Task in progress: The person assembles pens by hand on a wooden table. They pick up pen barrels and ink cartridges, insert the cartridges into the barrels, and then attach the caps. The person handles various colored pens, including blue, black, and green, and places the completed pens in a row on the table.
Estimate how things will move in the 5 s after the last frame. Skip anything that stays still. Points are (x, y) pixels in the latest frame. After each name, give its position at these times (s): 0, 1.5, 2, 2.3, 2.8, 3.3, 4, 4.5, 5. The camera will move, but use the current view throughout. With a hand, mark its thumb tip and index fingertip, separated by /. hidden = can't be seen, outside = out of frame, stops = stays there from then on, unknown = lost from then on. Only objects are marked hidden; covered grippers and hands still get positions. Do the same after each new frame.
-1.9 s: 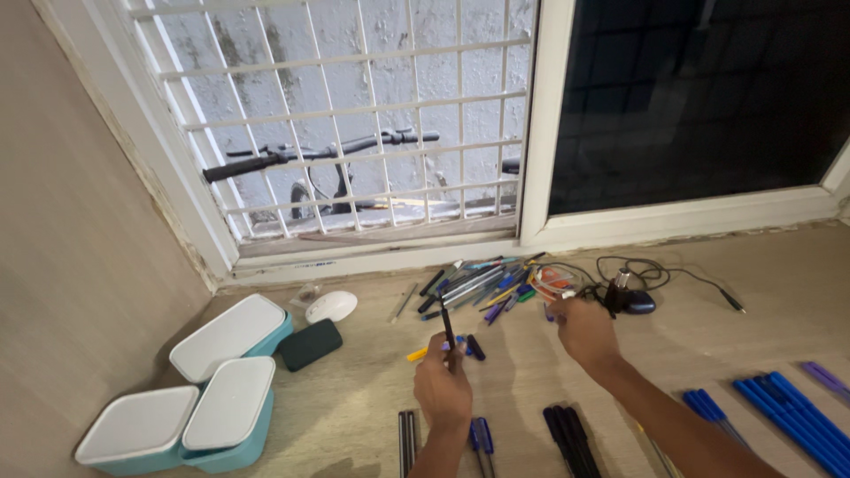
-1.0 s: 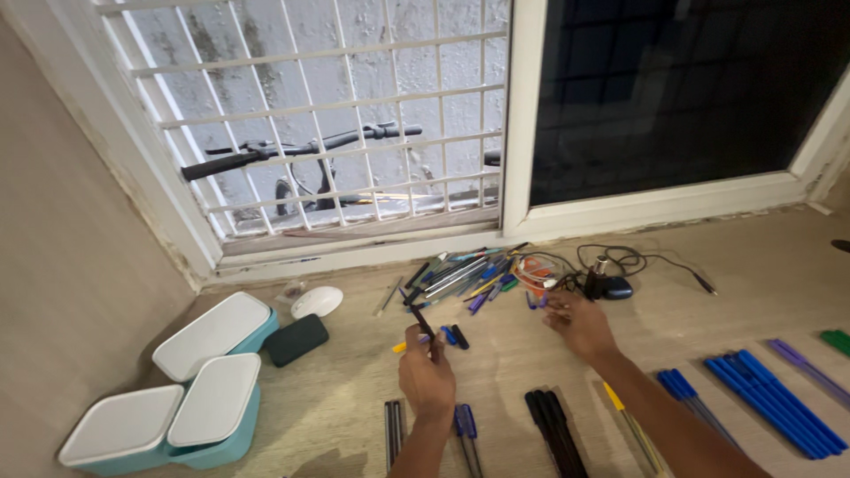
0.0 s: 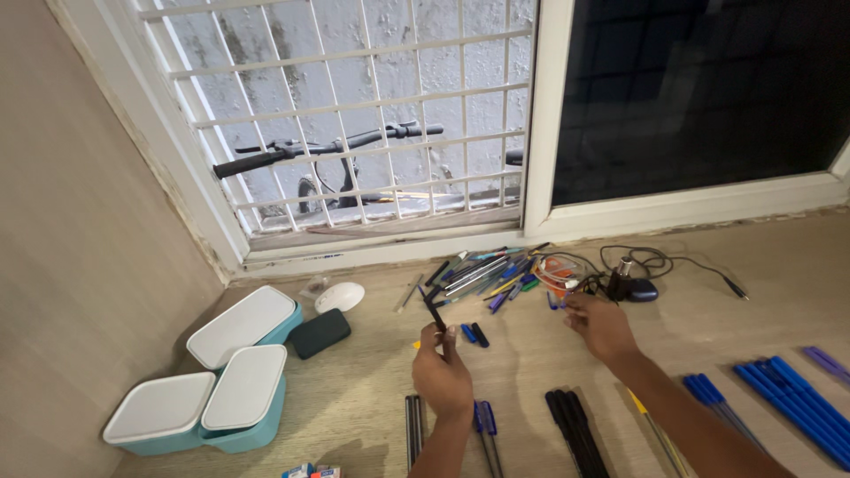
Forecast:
black pen barrel: (437, 319) (440, 313) (465, 316) (472, 319) stops
small blue pen tip: hidden (447, 288) (491, 259) (486, 274) (484, 282) (482, 290) (478, 301) stops
left hand: (449, 328)/(444, 330) (440, 327)/(435, 314) (462, 333)/(461, 327) (468, 340)/(468, 331) (469, 339)/(470, 334) (469, 340)/(471, 334) (469, 339)/(470, 333) stops
right hand: (565, 321)/(568, 302) (452, 291)/(443, 286) (490, 261)/(493, 237) (492, 276)/(483, 248) (486, 283)/(479, 256) (487, 287)/(479, 262) (478, 294)/(476, 282) (474, 298)/(483, 296) (473, 298)/(487, 297)

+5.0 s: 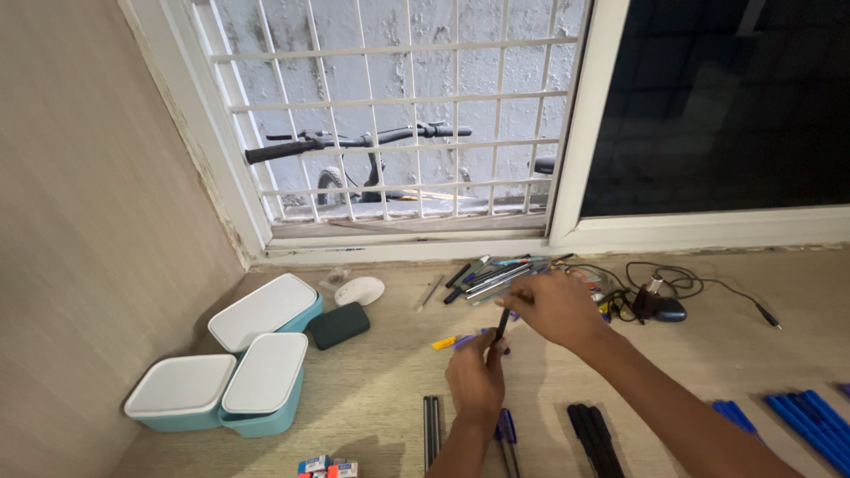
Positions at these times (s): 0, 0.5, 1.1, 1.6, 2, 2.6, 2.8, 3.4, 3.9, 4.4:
small blue pen tip: (506, 307) (512, 305) (508, 310) (511, 310) (512, 311) (513, 313) (513, 319) (517, 319) (526, 313) (525, 320)
right hand: (503, 303)/(516, 304) (516, 313)/(511, 298) (508, 326)/(520, 314) (507, 321)/(506, 306) (508, 321)/(512, 310) (511, 323)/(511, 295) (512, 323)/(518, 315) (515, 316)/(523, 319) (525, 324)/(520, 311) (521, 318)/(530, 320)

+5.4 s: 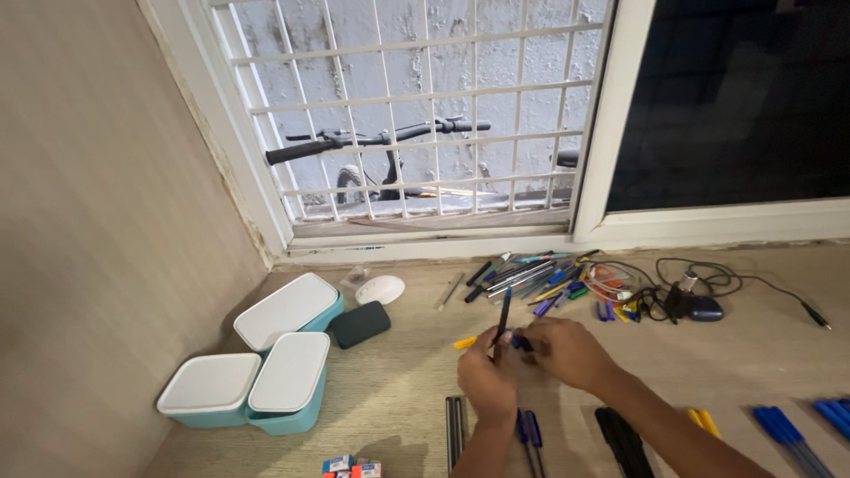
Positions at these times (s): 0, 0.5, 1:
black pen barrel: (502, 321) (515, 342) (530, 344)
black pen cap: (525, 344) (541, 342) (600, 345)
small blue pen tip: (507, 295) (532, 319) (558, 344)
left hand: (505, 333)/(498, 328) (512, 348)/(507, 334) (512, 351)/(510, 336)
right hand: (535, 351)/(522, 336) (557, 354)/(553, 344) (607, 356)/(600, 340)

